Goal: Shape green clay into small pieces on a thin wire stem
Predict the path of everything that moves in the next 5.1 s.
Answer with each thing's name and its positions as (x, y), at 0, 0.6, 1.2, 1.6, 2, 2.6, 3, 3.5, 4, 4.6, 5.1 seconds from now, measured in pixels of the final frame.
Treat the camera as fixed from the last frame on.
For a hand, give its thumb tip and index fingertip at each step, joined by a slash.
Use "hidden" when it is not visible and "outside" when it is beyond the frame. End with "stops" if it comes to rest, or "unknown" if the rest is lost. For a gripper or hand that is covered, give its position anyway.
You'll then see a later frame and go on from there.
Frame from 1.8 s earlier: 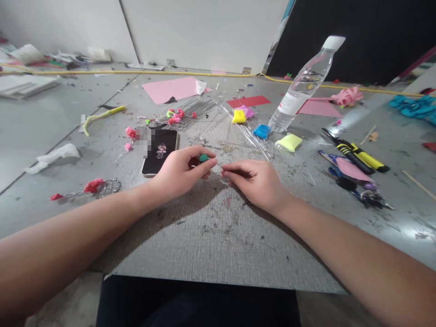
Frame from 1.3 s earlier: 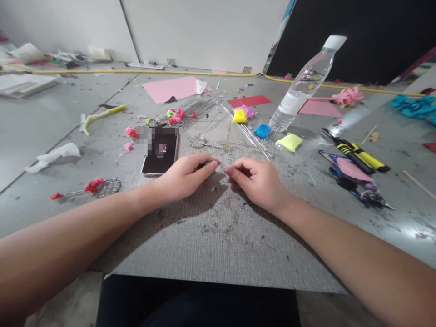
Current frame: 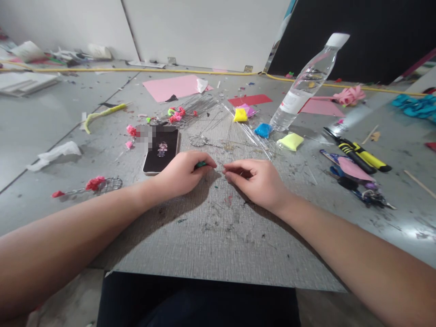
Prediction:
green clay lump: (201, 164) (200, 171) hidden hidden hidden hidden (202, 179) (200, 171) (200, 173) stops
left hand: (208, 167)/(214, 170) (215, 173)/(214, 178) (215, 188)/(217, 191) (215, 187)/(217, 190) (216, 189)/(216, 192) (219, 193)/(217, 197) (215, 184)/(218, 189) (221, 174)/(216, 182) (222, 175)/(213, 185) stops
right hand: (224, 173)/(221, 171) (224, 168)/(228, 174) (221, 170)/(228, 175) (222, 170)/(228, 176) (223, 170)/(227, 175) (225, 173)/(224, 175) (227, 172)/(225, 170) (227, 166)/(231, 171) (227, 176)/(222, 179) (229, 173)/(224, 174) (227, 175)/(221, 177)

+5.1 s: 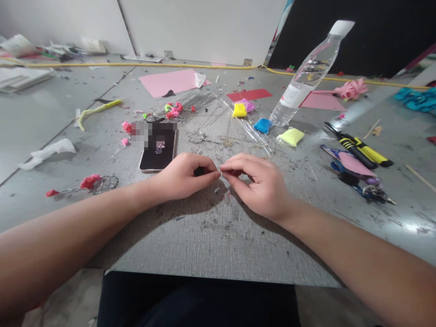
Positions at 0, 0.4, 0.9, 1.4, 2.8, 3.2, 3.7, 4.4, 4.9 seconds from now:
small green clay piece: (220, 174) (220, 175) hidden hidden (220, 178) (218, 187) (229, 173) hidden hidden
left hand: (220, 174)/(212, 183) (219, 175)/(214, 183) (219, 175)/(214, 183) (221, 181)/(212, 189) (219, 180)/(210, 189) (217, 186)/(207, 194) (215, 176)/(211, 184) (218, 195)/(213, 191) (215, 193)/(213, 196)
right hand: (225, 172)/(219, 174) (223, 173)/(222, 180) (224, 174)/(224, 177) (220, 184)/(218, 185) (218, 183)/(218, 179) (215, 190)/(222, 185) (226, 175)/(224, 172) (223, 169)/(221, 169) (233, 159)/(228, 165)

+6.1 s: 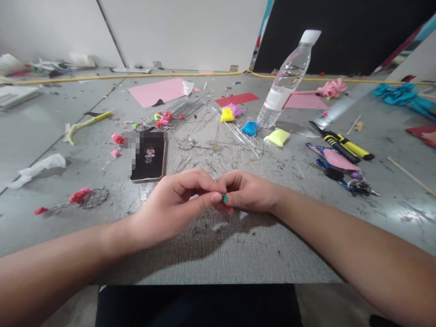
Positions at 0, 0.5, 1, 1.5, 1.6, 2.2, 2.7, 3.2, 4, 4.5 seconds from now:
green clay lump: hidden hidden hidden hidden hidden hidden hidden hidden (187, 168) (205, 172)
small green clay piece: (225, 199) (223, 196) (220, 194) (219, 191) (218, 192) (218, 191) (217, 186) (215, 193) (212, 201) (212, 201)
left hand: (220, 196)/(221, 201) (222, 197)/(221, 202) (221, 194)/(220, 197) (218, 192)/(219, 195) (217, 193)/(218, 195) (217, 195)/(215, 196) (217, 191)/(216, 193) (212, 194)/(215, 199) (201, 184)/(207, 175) (198, 178)/(212, 166)
right hand: (220, 203)/(224, 207) (219, 201)/(223, 206) (220, 195)/(223, 198) (220, 194)/(222, 198) (219, 193)/(221, 198) (218, 191)/(218, 196) (218, 188)/(219, 195) (225, 155)/(228, 169) (220, 161)/(225, 170) (216, 163)/(220, 171)

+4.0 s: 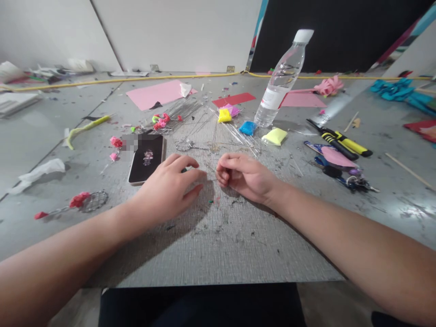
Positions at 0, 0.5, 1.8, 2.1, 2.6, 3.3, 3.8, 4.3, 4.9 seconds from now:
green clay lump: (185, 170) (203, 173) (205, 175) (201, 174) (207, 172) (203, 175) (197, 175) (196, 177) (196, 172)
left hand: (199, 185)/(205, 176) (196, 179)/(210, 167) (206, 183)/(208, 167) (203, 180)/(205, 165) (207, 180)/(208, 171) (202, 178)/(210, 172) (201, 178)/(204, 177) (199, 182)/(203, 180) (198, 176)/(200, 171)
right hand: (217, 162)/(222, 171) (213, 164)/(217, 171) (211, 170)/(213, 177) (208, 178)/(210, 181) (210, 181)/(214, 187) (211, 174)/(209, 178) (227, 155)/(228, 163) (212, 175)/(211, 178) (213, 176)/(217, 185)

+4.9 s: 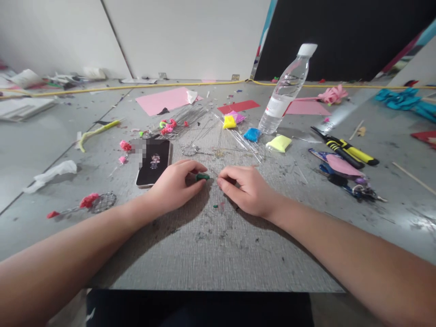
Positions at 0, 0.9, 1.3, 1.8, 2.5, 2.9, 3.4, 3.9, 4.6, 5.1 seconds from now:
small green clay piece: hidden hidden hidden hidden hidden (211, 202) (220, 194) hidden hidden hidden
left hand: (203, 180)/(205, 176) (205, 177)/(205, 178) (212, 192)/(209, 200) (211, 191)/(207, 199) (207, 198)/(200, 201) (207, 203)/(199, 207) (212, 198)/(210, 205) (215, 214)/(218, 209) (216, 217)/(218, 211) (210, 201)/(218, 205)
right hand: (218, 181)/(223, 190) (211, 183)/(217, 187) (212, 193)/(203, 193) (216, 189)/(201, 193) (209, 197)/(205, 196) (209, 206)/(212, 200) (220, 197)/(217, 190) (223, 172)/(220, 175) (222, 176)/(222, 176) (221, 177)/(221, 178)

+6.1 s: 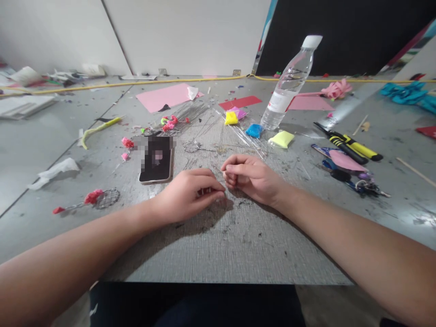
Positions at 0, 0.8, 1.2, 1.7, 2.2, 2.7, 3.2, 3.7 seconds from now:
left hand: (222, 193)/(225, 197) (216, 182)/(224, 179) (220, 187)/(228, 185) (220, 184)/(225, 186) (220, 187)/(224, 187) (220, 188)/(228, 180) (219, 183)/(224, 181) (220, 185)/(229, 181)
right hand: (225, 169)/(224, 170) (225, 184)/(220, 198) (222, 187)/(216, 202) (221, 184)/(218, 201) (221, 182)/(222, 203) (221, 179)/(218, 201) stops

